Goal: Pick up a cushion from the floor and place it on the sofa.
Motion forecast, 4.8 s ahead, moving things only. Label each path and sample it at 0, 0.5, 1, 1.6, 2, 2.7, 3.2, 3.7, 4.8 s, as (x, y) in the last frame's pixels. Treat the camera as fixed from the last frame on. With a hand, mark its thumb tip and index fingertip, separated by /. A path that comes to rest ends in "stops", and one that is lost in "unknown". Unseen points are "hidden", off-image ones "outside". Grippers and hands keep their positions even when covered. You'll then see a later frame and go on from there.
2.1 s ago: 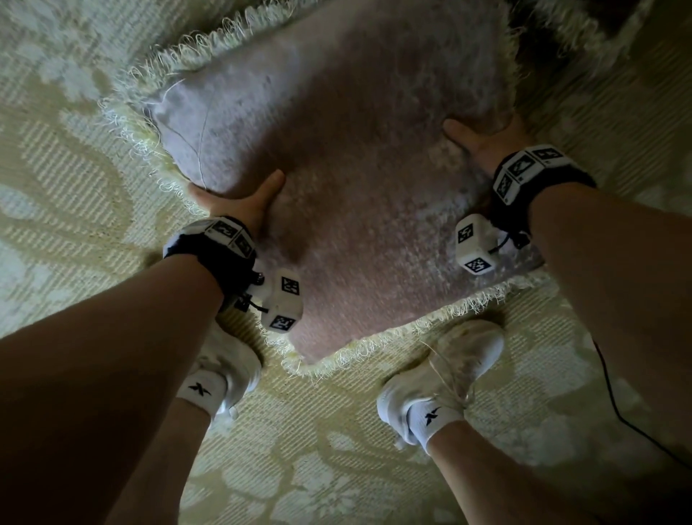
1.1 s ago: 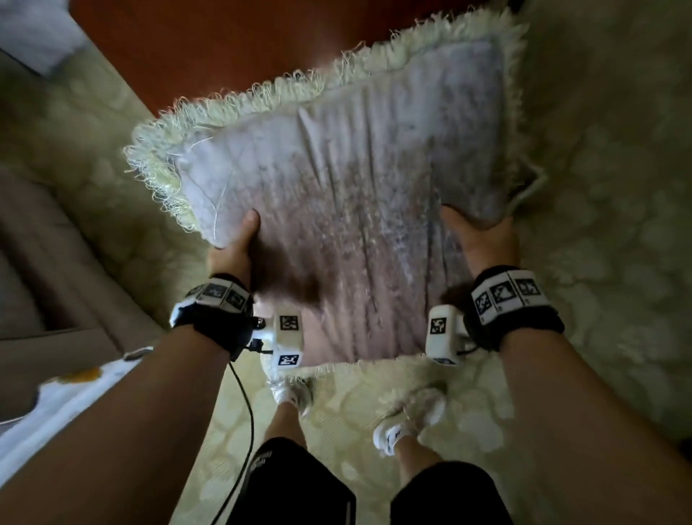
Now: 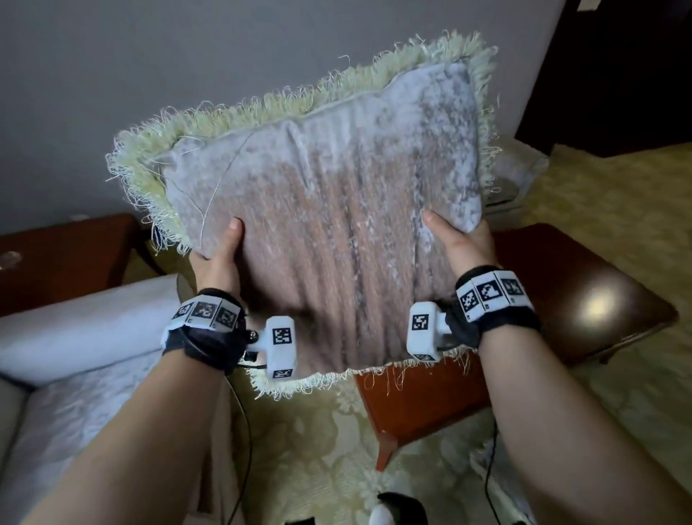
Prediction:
mauve velvet fringed cushion with loose threads: (333, 227) (276, 166) (209, 143) (200, 117) (213, 88) (240, 66) (286, 65) (290, 67) (284, 87)
left hand: (237, 219)/(213, 237) (188, 159)/(163, 183) (132, 128)/(124, 154) (140, 101)/(137, 131) (164, 79)/(149, 105) (200, 52)/(199, 78) (253, 51)/(246, 75) (254, 65)/(247, 86) (257, 87)/(253, 113)
right hand: (422, 212)/(446, 208) (348, 148)/(364, 153) (270, 129)/(293, 132) (248, 108)/(267, 110) (253, 80)/(270, 86) (271, 58)/(295, 67) (316, 61)/(331, 67) (314, 51)/(326, 60) (301, 67)/(312, 73)

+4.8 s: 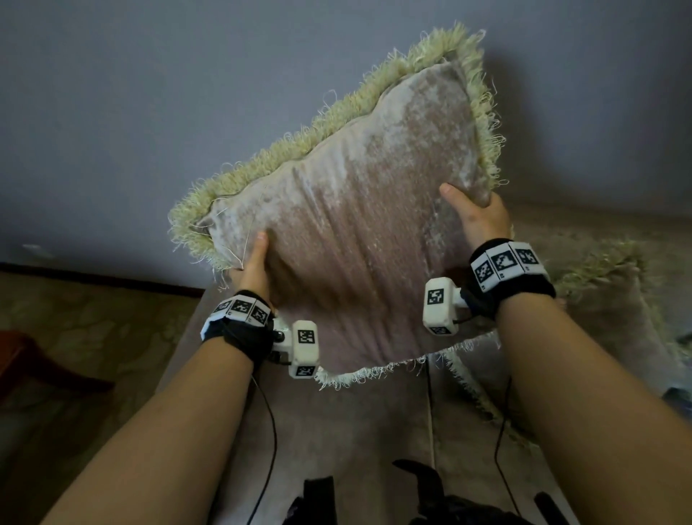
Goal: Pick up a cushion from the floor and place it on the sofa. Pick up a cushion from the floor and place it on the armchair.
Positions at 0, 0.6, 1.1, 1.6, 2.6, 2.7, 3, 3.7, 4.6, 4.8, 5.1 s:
mauve velvet fringed cushion with loose threads: (357, 227) (329, 260) (320, 284) (332, 293) (339, 322) (339, 322) (339, 322) (339, 322) hidden hidden hidden
left hand: (258, 224)/(252, 259) (255, 270)/(257, 306) (261, 302)/(276, 333) (305, 282)/(297, 299) (411, 185)/(396, 176) (416, 199)/(397, 185) (271, 291)/(265, 274) unknown
right hand: (444, 184)/(478, 191) (368, 227)/(406, 232) (348, 251)/(387, 254) (362, 279)/(386, 268) (563, 221)/(561, 236) (579, 239)/(577, 254) (443, 308)/(437, 324) unknown

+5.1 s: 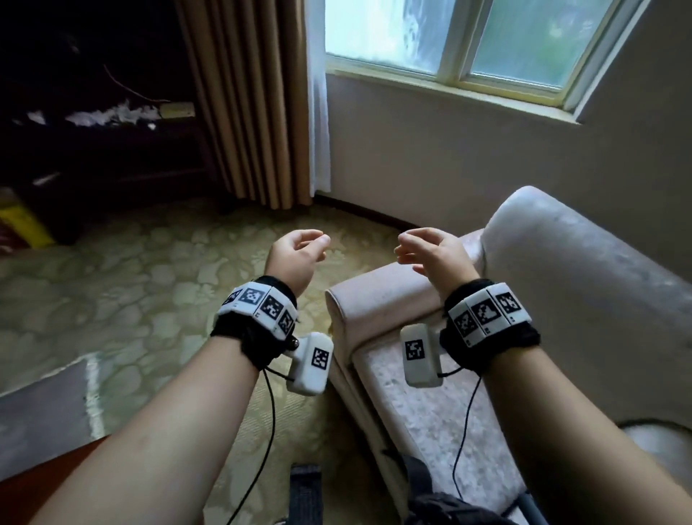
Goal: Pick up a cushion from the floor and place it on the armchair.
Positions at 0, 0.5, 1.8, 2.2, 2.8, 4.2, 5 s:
mauve velvet fringed cushion: (43, 420) (43, 420) (43, 420) (43, 420) (43, 420) outside outside
left hand: (326, 237)/(326, 236) (152, 189)/(155, 189) outside outside outside outside/(2, 484) outside
right hand: (403, 238)/(401, 240) (204, 171)/(203, 172) outside outside outside (3, 403)/(30, 396) outside

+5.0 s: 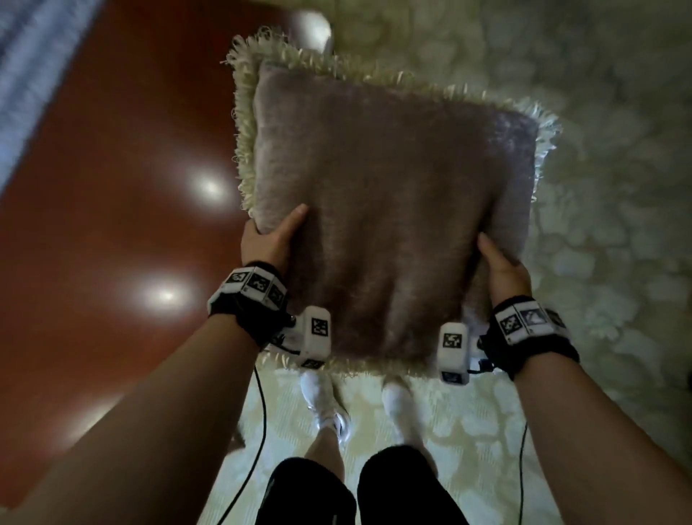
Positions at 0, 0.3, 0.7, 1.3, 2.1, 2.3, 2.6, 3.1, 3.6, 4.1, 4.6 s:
mauve velvet fringed cushion: (387, 222) (276, 149) hidden hidden hidden hidden hidden hidden hidden hidden hidden
left hand: (306, 206)/(280, 214) (64, 174)/(34, 195) unknown
right hand: (472, 232)/(480, 250) (430, 126)/(437, 154) unknown

